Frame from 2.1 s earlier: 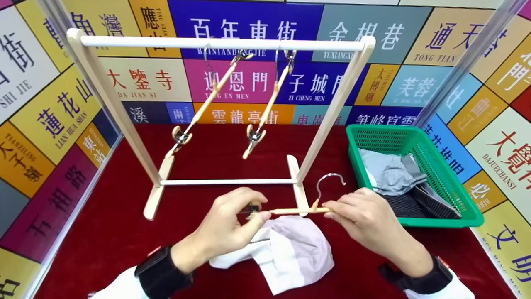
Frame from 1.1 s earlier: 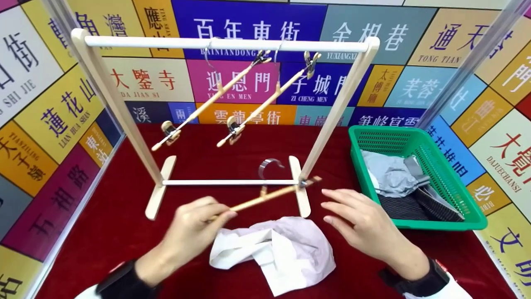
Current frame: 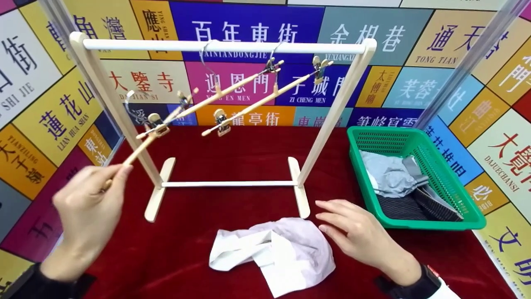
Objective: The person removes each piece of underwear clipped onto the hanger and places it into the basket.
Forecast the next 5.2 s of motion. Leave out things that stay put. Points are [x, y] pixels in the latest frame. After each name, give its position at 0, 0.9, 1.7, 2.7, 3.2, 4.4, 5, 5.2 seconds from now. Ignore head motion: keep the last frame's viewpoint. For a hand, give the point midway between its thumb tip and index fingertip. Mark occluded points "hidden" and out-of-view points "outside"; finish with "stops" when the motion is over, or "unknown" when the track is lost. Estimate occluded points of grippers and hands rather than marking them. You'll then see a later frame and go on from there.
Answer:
wooden clip hanger: [151, 138] [134, 93] stops
pale pink underwear with white waistband: [280, 251] [280, 251] [280, 251] [275, 248] [279, 247] [281, 239] [286, 236] [280, 244]
left hand: [132, 162] [116, 115] [113, 121] [213, 230] [228, 249] [233, 249] [224, 215] [221, 210]
right hand: [323, 218] [302, 241] [289, 275] [291, 279] [294, 276] [330, 232] [346, 215] [348, 213]

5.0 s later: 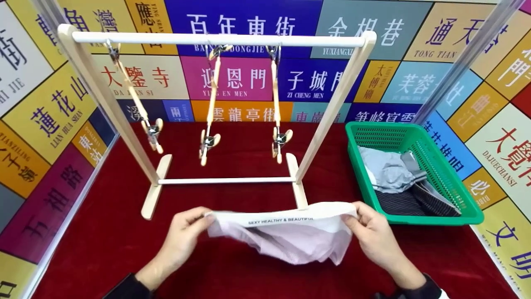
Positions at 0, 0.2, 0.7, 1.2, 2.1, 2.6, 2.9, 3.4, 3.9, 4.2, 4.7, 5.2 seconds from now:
pale pink underwear with white waistband: [284, 233] [278, 242] [277, 223] [279, 211] [281, 212] [283, 215] [286, 216] [292, 215] [298, 218] [299, 217] [297, 223] [291, 238]
left hand: [221, 212] [218, 207] [216, 187] [224, 177] [240, 174] [274, 182] [291, 183] [288, 183] [289, 180] [295, 177] [310, 186] [319, 201]
right hand: [345, 211] [347, 209] [343, 188] [337, 176] [325, 174] [303, 177] [296, 180] [310, 177] [321, 173] [321, 178] [324, 184] [312, 210]

